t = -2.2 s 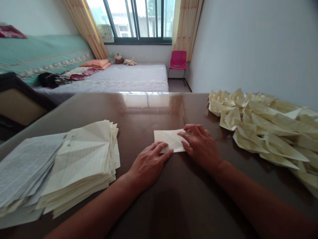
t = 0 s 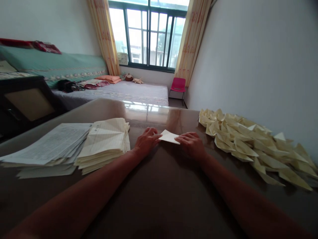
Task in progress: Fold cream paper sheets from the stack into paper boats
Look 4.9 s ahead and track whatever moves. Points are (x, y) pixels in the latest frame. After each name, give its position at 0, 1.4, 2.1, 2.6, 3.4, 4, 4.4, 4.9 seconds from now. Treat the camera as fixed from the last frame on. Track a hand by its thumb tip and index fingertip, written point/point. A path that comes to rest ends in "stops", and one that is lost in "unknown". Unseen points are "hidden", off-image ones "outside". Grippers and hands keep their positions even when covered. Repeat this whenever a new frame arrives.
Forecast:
folded cream paper sheet: (169, 137) (169, 142) (171, 141) (170, 146) (167, 145) (169, 144) (168, 144) (172, 142)
left hand: (161, 140)/(163, 137) (157, 147)/(164, 146) (158, 145)/(163, 143) (161, 150)/(167, 152) (153, 156)/(163, 154) (163, 154)/(169, 148) (162, 157)/(169, 150) (161, 157)/(169, 150)
right hand: (180, 142)/(175, 140) (174, 142)/(176, 143) (176, 138)/(178, 141) (178, 152)/(175, 151) (172, 144)/(169, 142) (171, 144)/(169, 143) (172, 142)/(170, 143) (162, 163)/(164, 143)

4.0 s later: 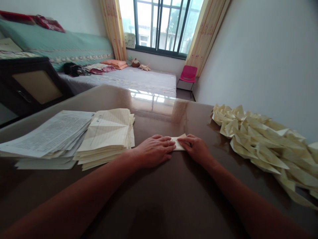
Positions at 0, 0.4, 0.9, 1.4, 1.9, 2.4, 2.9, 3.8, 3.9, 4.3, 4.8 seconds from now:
folded cream paper sheet: (178, 143) (177, 142) (182, 141) (179, 142) (180, 140) (183, 138) (182, 144) (177, 141) stops
left hand: (172, 155)/(178, 147) (169, 157)/(177, 150) (169, 157)/(177, 150) (169, 157)/(175, 151) (172, 149)/(175, 130) (176, 139)/(175, 128) (173, 149)/(176, 148) (168, 154)/(175, 154) stops
right hand: (180, 142)/(177, 141) (181, 141)/(178, 140) (169, 165)/(172, 141) (174, 169)/(180, 145) (180, 146)/(186, 128) (191, 134)/(193, 121) (189, 135)/(189, 128) (186, 146)/(185, 149) (184, 144)/(185, 147) (182, 145)/(183, 144) (182, 143)/(183, 144)

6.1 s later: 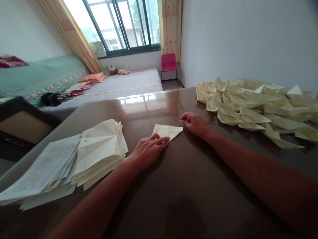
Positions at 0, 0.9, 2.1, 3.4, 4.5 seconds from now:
folded cream paper sheet: (167, 132) (163, 133) (165, 134) (165, 133) (170, 140)
left hand: (163, 147)/(171, 143) (155, 147)/(160, 142) (165, 143)/(165, 144) (162, 137)/(160, 140) (165, 139)/(165, 141)
right hand: (181, 120)/(181, 121) (174, 133)/(170, 134) (176, 146)/(174, 144) (176, 143)/(170, 143) (174, 138)/(174, 139)

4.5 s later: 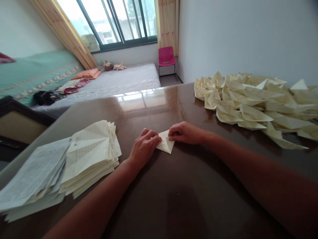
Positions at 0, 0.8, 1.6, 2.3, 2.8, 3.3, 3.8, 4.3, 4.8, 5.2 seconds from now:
left hand: (160, 141)/(161, 143) (159, 161)/(167, 150) (161, 164)/(169, 158) (159, 165)/(168, 159) (161, 169)/(172, 159) (169, 164)/(169, 159) (159, 151)/(164, 145) (172, 161)/(166, 149) (155, 151)/(159, 147) (162, 158)/(160, 152)
right hand: (170, 139)/(170, 140) (167, 140)/(169, 141) (168, 140)/(169, 139) (167, 140)/(169, 139) (167, 139)/(169, 139) (166, 138)/(164, 132) (175, 147)/(174, 141) (170, 132)/(162, 130) (171, 139)/(167, 138) (173, 153)/(166, 145)

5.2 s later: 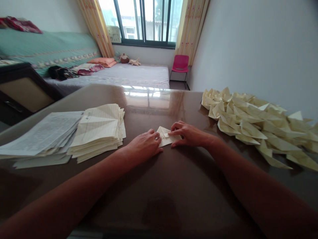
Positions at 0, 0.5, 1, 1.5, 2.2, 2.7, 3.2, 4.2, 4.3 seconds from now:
left hand: (162, 147)/(160, 143) (156, 143)/(157, 141) (159, 138)/(158, 142) (156, 133)/(157, 133) (162, 143)/(166, 140) (159, 141)/(161, 140) (154, 142)/(154, 141) (161, 137)/(159, 135) (160, 136)/(158, 135)
right hand: (173, 146)/(167, 138) (169, 147)/(164, 137) (171, 136)/(167, 138) (171, 131)/(169, 133) (170, 130)/(170, 132) (177, 141)/(174, 140) (179, 140)/(178, 143) (172, 133)/(171, 134) (171, 133)/(170, 133)

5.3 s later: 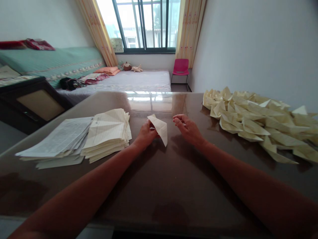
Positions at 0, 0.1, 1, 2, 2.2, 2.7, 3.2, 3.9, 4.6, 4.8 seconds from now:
folded cream paper sheet: (160, 129) (160, 128) (168, 134) (163, 134) (164, 134) (171, 133) stops
left hand: (164, 129)/(160, 124) (165, 128)/(162, 126) (165, 142)/(165, 139) (157, 135)/(156, 135) (158, 135)/(156, 136) (160, 139)/(159, 142) (168, 139)/(171, 135) (166, 142)/(169, 139) stops
right hand: (176, 120)/(173, 120) (168, 130)/(169, 122) (174, 140)/(171, 135) (170, 140)/(163, 137) (170, 140)/(163, 136) (184, 122)/(180, 122) (179, 132)/(182, 129) (177, 133)/(179, 131) (178, 130)/(177, 129) (177, 131)/(176, 132)

